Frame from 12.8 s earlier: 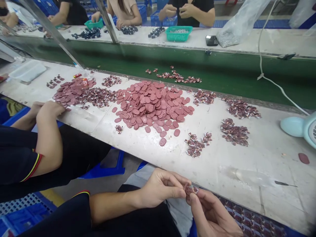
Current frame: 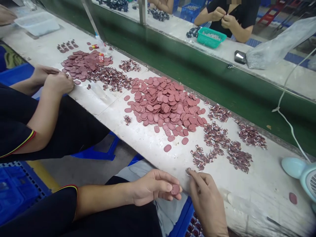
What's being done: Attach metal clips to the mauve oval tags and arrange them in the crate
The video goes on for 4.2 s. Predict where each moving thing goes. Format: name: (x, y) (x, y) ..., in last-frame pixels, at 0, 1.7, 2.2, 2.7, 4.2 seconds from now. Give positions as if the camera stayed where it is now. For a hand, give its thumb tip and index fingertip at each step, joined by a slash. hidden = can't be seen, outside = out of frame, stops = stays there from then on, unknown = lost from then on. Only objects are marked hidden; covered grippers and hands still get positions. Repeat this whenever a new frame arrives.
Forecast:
mauve oval tag: (175, 190) (185, 206) outside outside hidden
mauve oval tag: (167, 148) (167, 148) (167, 148) (169, 147) (170, 172)
small metal clip: (189, 172) (189, 204) outside outside hidden
left hand: (176, 191)/(178, 186) (184, 205)/(177, 202) (182, 204)/(180, 197) (165, 152)/(165, 151) (172, 170)/(167, 167)
right hand: (192, 178)/(187, 169) (186, 205)/(188, 204) unknown

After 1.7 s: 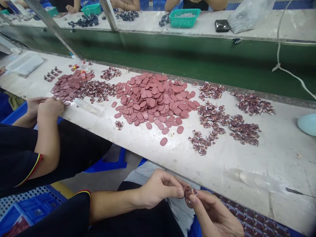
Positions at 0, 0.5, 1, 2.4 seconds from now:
mauve oval tag: (189, 196) outside outside hidden
mauve oval tag: (164, 142) (164, 142) (164, 140) (167, 164)
small metal clip: (194, 192) outside outside hidden
left hand: (187, 195)/(183, 194) (184, 194)/(183, 188) (161, 146)/(162, 145) (168, 162)/(166, 160)

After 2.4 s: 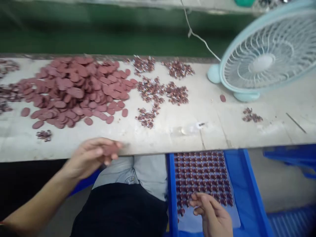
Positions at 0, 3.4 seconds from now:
mauve oval tag: (111, 150) (107, 158)
left hand: (109, 148)/(114, 148) (111, 158)/(128, 150)
right hand: (199, 194)/(195, 194) (150, 131)/(154, 109)

